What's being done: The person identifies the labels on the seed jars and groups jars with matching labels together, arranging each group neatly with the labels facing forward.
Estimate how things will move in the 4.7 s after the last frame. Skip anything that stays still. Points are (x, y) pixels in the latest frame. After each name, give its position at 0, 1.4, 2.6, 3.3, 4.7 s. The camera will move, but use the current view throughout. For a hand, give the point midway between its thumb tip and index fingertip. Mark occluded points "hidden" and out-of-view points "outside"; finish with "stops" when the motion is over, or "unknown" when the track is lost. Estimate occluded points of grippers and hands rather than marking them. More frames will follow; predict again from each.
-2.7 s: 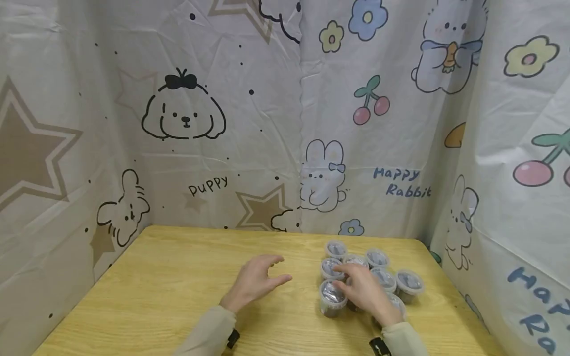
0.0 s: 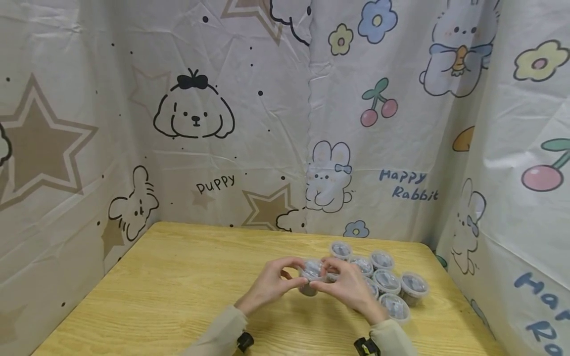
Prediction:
seed jar with teal label: (310, 277) (293, 266) (292, 256) stops
left hand: (306, 271) (294, 256) (287, 256) (286, 259) (288, 261)
right hand: (316, 278) (301, 266) (303, 257) (300, 256) (294, 249)

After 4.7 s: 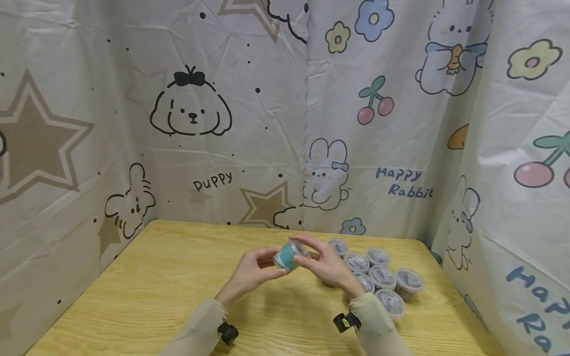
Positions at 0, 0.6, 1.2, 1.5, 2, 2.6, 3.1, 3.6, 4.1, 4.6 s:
seed jar with teal label: (290, 255) (293, 252) (293, 250) (289, 251) (282, 245) (271, 253) (259, 251) (248, 245) (242, 243) (241, 248)
left hand: (285, 258) (285, 255) (284, 256) (285, 254) (279, 250) (268, 243) (257, 248) (247, 245) (239, 243) (238, 247)
right hand: (291, 246) (292, 241) (290, 238) (288, 240) (290, 242) (278, 250) (265, 249) (253, 242) (246, 242) (246, 245)

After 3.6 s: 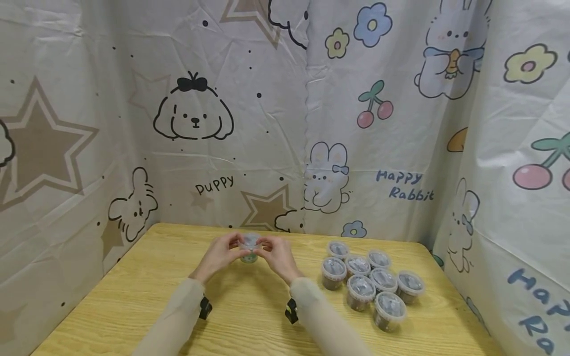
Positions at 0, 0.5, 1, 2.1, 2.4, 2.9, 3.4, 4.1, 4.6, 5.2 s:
seed jar with purple label: (333, 273) (333, 273) (333, 273) (333, 273) (333, 273) (333, 273) (333, 273) (331, 272) (321, 268) (299, 263)
left hand: (248, 247) (240, 245) (239, 249) (247, 243) (260, 245) (289, 254) (320, 265) (327, 272) (317, 268) (298, 259)
right hand: (255, 245) (248, 245) (248, 247) (269, 248) (281, 254) (307, 253) (331, 259) (325, 271) (315, 269) (304, 266)

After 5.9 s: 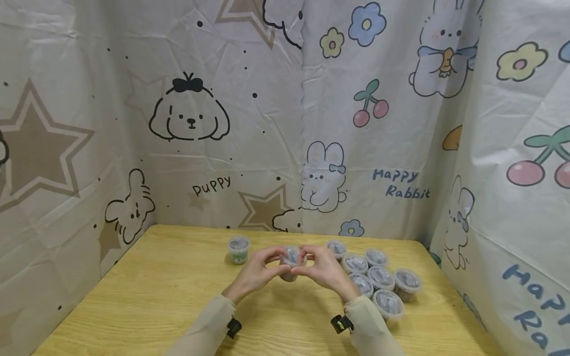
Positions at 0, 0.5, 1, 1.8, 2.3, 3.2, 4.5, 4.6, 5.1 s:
seed jar with purple label: (290, 263) (289, 259) (288, 257) (289, 248) (289, 249) (291, 255) (287, 256) stops
left hand: (290, 261) (288, 254) (285, 249) (284, 251) (284, 253) (287, 258) (283, 256) stops
right hand: (297, 266) (294, 261) (294, 257) (299, 248) (296, 249) (287, 245) stops

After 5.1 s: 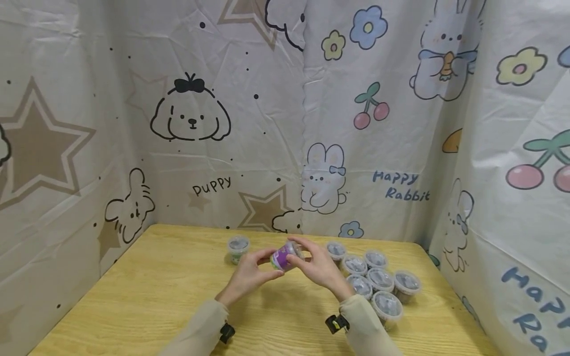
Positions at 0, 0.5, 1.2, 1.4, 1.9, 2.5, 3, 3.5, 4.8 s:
seed jar with purple label: (286, 256) (286, 256) (284, 254) (281, 249) (279, 253) (267, 263) (252, 264) (233, 271) (231, 270)
left hand: (282, 259) (282, 259) (280, 256) (279, 253) (273, 247) (264, 256) (248, 264) (228, 272) (225, 270)
right hand: (286, 245) (285, 246) (285, 246) (286, 249) (287, 252) (273, 261) (257, 262) (240, 270) (237, 267)

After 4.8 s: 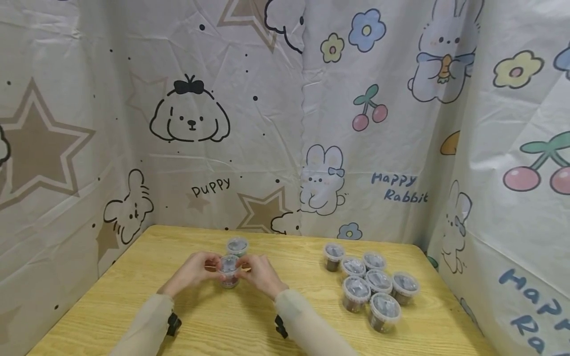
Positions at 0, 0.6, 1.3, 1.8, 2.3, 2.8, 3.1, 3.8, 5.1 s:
clear jar of dark seeds: (355, 294) (355, 294) (355, 294) (355, 294) (355, 294) (355, 294) (356, 294) (351, 294) (310, 274)
left hand: (224, 271) (226, 265) (244, 256) (274, 268) (302, 282) (320, 281) (332, 286) (342, 291) (309, 265)
right hand: (236, 268) (242, 266) (277, 265) (307, 270) (335, 272) (348, 279) (350, 288) (344, 291) (315, 271)

